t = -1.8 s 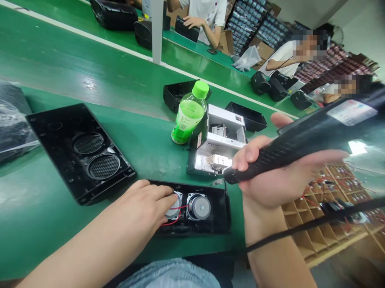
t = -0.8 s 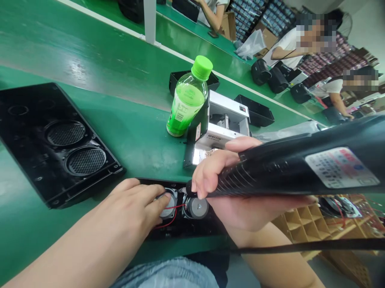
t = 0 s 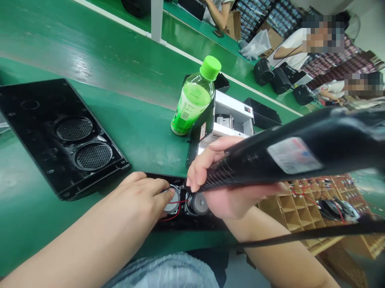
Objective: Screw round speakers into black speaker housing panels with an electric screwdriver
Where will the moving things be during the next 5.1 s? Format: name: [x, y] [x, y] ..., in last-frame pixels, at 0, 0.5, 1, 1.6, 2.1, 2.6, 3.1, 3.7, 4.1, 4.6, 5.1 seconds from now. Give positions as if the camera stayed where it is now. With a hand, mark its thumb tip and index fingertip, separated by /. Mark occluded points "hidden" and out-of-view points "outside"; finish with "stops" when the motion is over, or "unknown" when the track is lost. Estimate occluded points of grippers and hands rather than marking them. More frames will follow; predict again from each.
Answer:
black electric screwdriver: [277, 156] [250, 165] outside [381, 146] [380, 112] [372, 116] outside [309, 245] [279, 232] [274, 233] [290, 287]
black housing panel with two speakers: [183, 204] [182, 205] [186, 206] [198, 208] [201, 204] stops
left hand: [167, 200]/[174, 200] [163, 203]/[175, 202] [170, 203]/[174, 200] [182, 206]/[186, 204] [186, 204]/[191, 200] [186, 204]/[191, 200] [186, 205]/[192, 200] [189, 204]/[192, 205] [187, 208]/[186, 213] stops
right hand: [316, 196]/[215, 152] [254, 203]/[202, 153] unknown

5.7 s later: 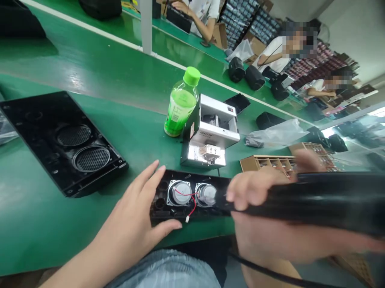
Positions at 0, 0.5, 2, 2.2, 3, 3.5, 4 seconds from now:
black electric screwdriver: [307, 200] [295, 127] [215, 148] [211, 147] [217, 146] [277, 138] [299, 113]
left hand: [174, 211]/[165, 169] [177, 213]/[161, 170] [183, 221]/[164, 170] [183, 221]/[164, 171] [184, 217]/[166, 168] [179, 214]/[164, 169] [178, 211]/[162, 169]

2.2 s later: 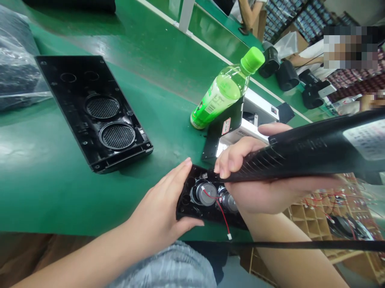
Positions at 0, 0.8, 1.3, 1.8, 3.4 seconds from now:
black electric screwdriver: [301, 154] [309, 153] hidden outside [294, 257]
black housing panel with two speakers: [215, 198] [217, 196] [219, 198] [220, 197] [207, 196]
left hand: [198, 219]/[191, 163] [200, 215]/[193, 161] [194, 211]/[190, 161] [194, 207]/[187, 160] [201, 222]/[193, 165]

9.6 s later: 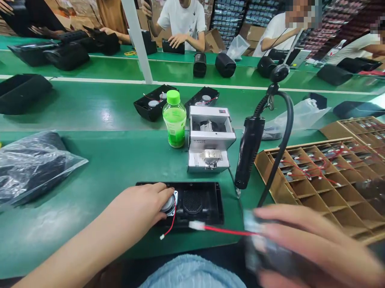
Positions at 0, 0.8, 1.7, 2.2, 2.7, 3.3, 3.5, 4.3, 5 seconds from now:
black electric screwdriver: [248, 154] [248, 154] [248, 154] [248, 154] [248, 154] [306, 140] [276, 112] [264, 164] [236, 157]
black housing panel with mesh grilles: [179, 205] [179, 205] [179, 205] [179, 205] [179, 205] [172, 203] [171, 206] stops
round silver speaker with red wire: [268, 244] [211, 211] [208, 213] [203, 213] [200, 215] [196, 210] [199, 208] [202, 209] [202, 214]
right hand: [262, 263]/[258, 223] [196, 217]/[189, 196] [196, 214]/[189, 199] [195, 213]/[187, 197] unknown

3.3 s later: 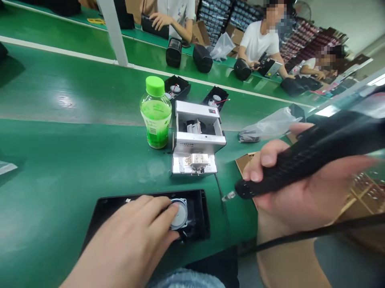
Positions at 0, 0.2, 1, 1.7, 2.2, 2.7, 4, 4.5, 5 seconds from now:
black electric screwdriver: [310, 156] [306, 128] [283, 193] [242, 179] [236, 179] [233, 183] [261, 118] [282, 210] [266, 243]
round silver speaker with red wire: [177, 214] [180, 211] [183, 211] [183, 217] [185, 217] [185, 214] [188, 208] [187, 207] [190, 204]
left hand: [165, 226]/[172, 211] [171, 221]/[179, 211] [171, 225]/[178, 207] [173, 218]/[178, 209] [175, 222]/[178, 209] [175, 222]/[176, 215] [174, 224]/[176, 210] [173, 225]/[178, 208] [173, 222]/[176, 219]

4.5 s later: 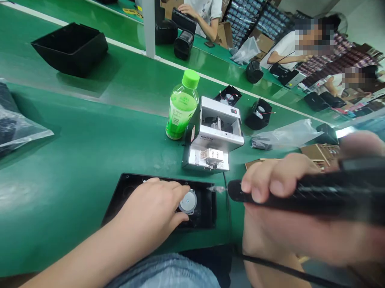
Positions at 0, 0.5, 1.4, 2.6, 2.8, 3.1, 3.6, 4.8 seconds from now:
black electric screwdriver: [316, 194] [296, 221] [264, 264] [280, 168] [255, 172] [214, 178] [208, 175] [214, 170]
left hand: [181, 210]/[187, 196] [181, 207]/[185, 205] [181, 210]/[188, 199] [182, 247]/[191, 231] [182, 248]/[192, 230] [182, 246]/[192, 230] stops

